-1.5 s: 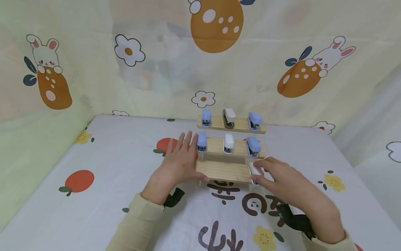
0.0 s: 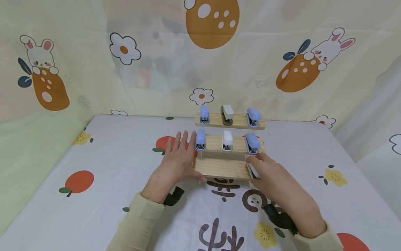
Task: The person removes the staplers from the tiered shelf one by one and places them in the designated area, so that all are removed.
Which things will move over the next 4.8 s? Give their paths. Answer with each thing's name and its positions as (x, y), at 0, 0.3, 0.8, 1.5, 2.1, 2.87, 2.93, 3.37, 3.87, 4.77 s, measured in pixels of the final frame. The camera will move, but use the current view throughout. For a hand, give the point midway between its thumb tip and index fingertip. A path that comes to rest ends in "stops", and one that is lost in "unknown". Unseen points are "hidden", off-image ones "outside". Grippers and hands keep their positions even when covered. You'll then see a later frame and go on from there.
white mini stapler: (253, 170) (259, 170) (271, 166) (271, 154) (267, 155) stops
right hand: (254, 170) (259, 169) (270, 166) (270, 155) (267, 155) (267, 152) (267, 153) (268, 152) (272, 145) (253, 141)

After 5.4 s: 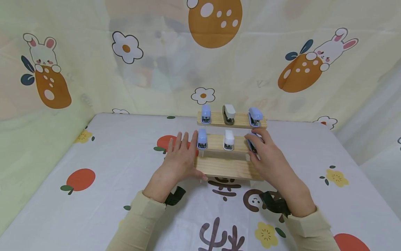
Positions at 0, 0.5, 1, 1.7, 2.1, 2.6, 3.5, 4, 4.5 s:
blue mini stapler: (252, 144) (253, 144) (257, 143) (276, 140) (287, 144) (283, 152) (283, 157) stops
right hand: (252, 144) (253, 144) (257, 144) (274, 141) (284, 143) (283, 150) (285, 155) stops

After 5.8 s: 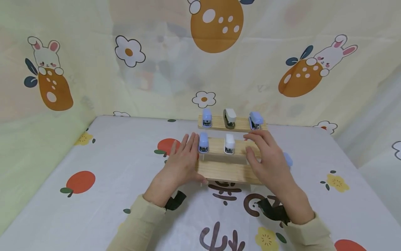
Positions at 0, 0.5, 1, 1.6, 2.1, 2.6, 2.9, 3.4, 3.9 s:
white mini stapler: (229, 144) (229, 145) (232, 145) (238, 144) (251, 143) (261, 145) (271, 145) (279, 145) (287, 142)
right hand: (252, 141) (229, 147) (235, 148) (241, 146) (253, 144) (262, 146) (272, 145) (278, 144) (287, 142)

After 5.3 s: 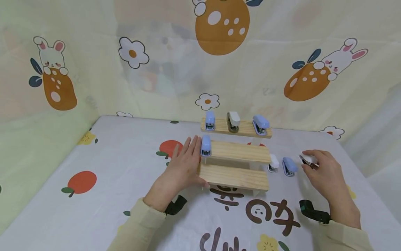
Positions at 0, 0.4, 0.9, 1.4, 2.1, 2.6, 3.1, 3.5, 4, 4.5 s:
white mini stapler: (309, 160) (310, 164) (306, 166) (305, 168) (302, 169) stops
right hand: (306, 159) (307, 162) (305, 165) (303, 166) (301, 152) (284, 147) (245, 147) (223, 146) (211, 146) (209, 147)

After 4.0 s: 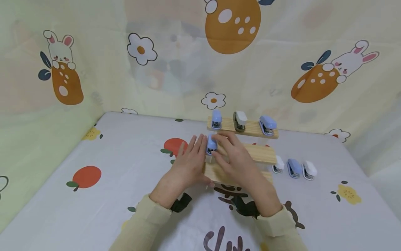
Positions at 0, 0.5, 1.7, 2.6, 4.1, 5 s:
blue mini stapler: (212, 144) (215, 146) (232, 145) (255, 151) (286, 169) (281, 180)
right hand: (218, 145) (216, 146) (231, 148) (253, 151) (282, 167) (280, 181)

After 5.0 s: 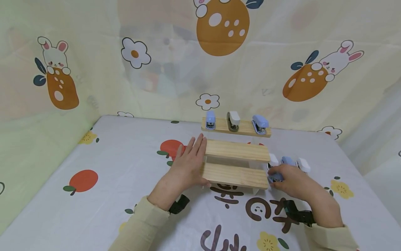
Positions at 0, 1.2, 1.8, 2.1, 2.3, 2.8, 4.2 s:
blue mini stapler: (275, 177) (275, 185) stops
right hand: (274, 179) (275, 182) (278, 155) (280, 136) (276, 130) (262, 123) (258, 123)

